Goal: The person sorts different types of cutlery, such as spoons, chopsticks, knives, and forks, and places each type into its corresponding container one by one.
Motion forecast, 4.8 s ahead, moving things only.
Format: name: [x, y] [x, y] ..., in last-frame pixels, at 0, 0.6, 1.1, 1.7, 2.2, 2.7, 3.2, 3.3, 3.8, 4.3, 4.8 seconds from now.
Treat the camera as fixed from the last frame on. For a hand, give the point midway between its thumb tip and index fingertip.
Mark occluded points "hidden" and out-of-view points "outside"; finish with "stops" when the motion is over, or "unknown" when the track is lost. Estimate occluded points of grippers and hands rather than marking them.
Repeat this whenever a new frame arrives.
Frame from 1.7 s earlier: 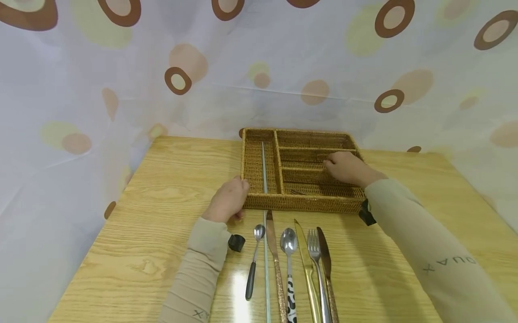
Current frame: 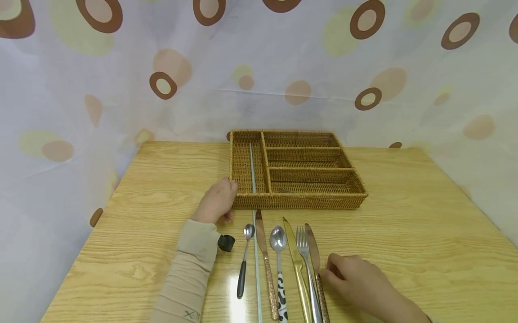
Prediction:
dark bronze table knife: [316, 267] [318, 268] [318, 269] [341, 262] [345, 263] [345, 263] [348, 263] [350, 259] [345, 246] [335, 205] [325, 171]
right hand: [327, 271] [328, 274] [327, 276] [345, 264] [356, 276] [358, 275] [361, 274] [361, 271] [356, 252] [350, 210] [337, 177]

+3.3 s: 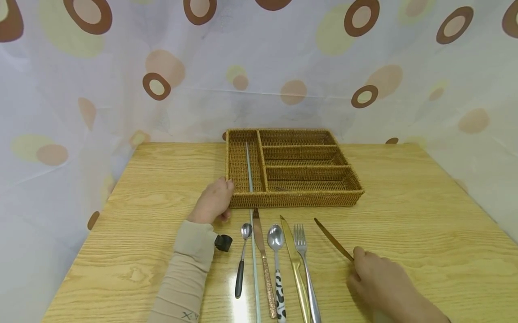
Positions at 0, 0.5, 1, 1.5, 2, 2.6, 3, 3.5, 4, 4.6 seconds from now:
dark bronze table knife: [347, 256] [343, 243] [332, 203] [321, 169] [312, 156] [298, 160] hidden hidden hidden hidden
right hand: [359, 267] [353, 249] [346, 207] [334, 175] [321, 156] [309, 159] [304, 159] [304, 157] [319, 161] [324, 215]

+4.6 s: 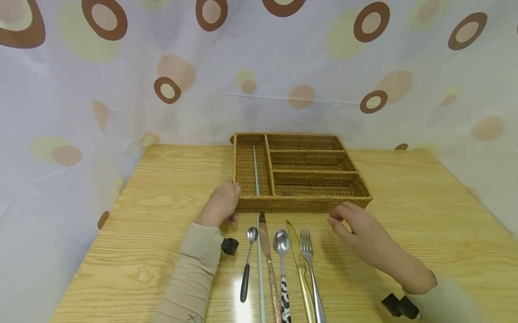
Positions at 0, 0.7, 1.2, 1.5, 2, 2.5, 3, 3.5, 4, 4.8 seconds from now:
silver fork: [312, 271] [311, 271] [315, 272] [318, 272] [326, 270] [328, 258] [327, 224] [324, 200] [315, 188] [309, 195]
right hand: [331, 220] [311, 276] [311, 278] [314, 278] [322, 276] [328, 266] [339, 231] [331, 197] [320, 184] [316, 192]

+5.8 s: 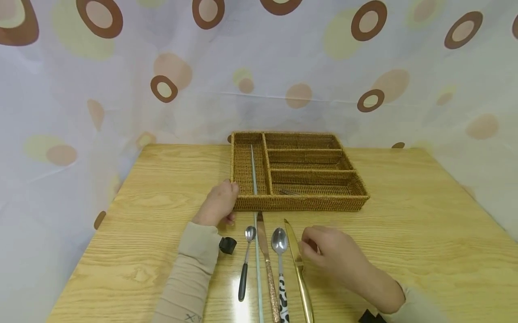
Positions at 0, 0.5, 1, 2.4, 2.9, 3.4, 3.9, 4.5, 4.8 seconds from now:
gold table knife: [299, 269] [299, 270] [307, 268] [325, 237] [321, 212] [317, 177] [316, 162] [311, 166] hidden
right hand: [306, 244] [307, 273] [319, 278] [333, 242] [331, 217] [321, 181] [321, 165] [316, 159] [313, 164]

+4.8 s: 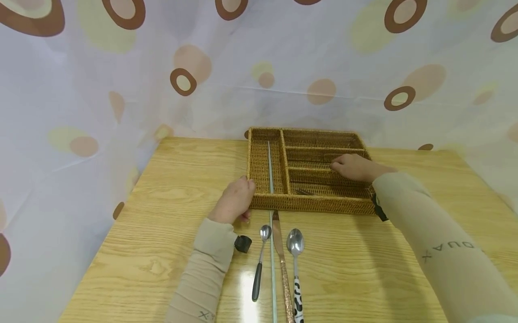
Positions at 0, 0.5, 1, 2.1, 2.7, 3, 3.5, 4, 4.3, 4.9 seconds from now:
spoon with black-and-white patterned handle: [296, 273] [296, 273] [296, 273] [296, 273] [302, 277] [307, 278] [311, 278] [329, 273] [341, 259] [353, 224]
right hand: [333, 164] [332, 165] [335, 167] [311, 252] [299, 280] [302, 281] [309, 281] [326, 268] [339, 254] [351, 220]

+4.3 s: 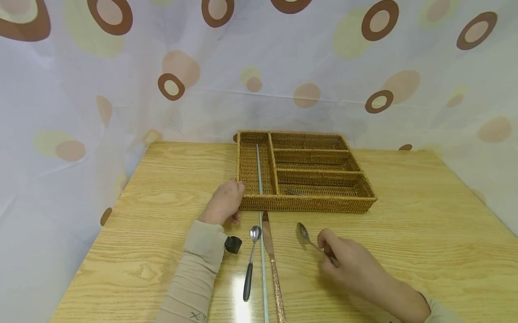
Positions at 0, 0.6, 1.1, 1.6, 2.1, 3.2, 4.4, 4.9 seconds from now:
spoon with black-and-white patterned handle: [329, 256] [339, 221] [339, 187] [333, 169] [329, 150] [311, 147] [298, 150] [298, 150]
right hand: [327, 250] [337, 217] [341, 189] [332, 172] [328, 152] [311, 149] [309, 162] [300, 205]

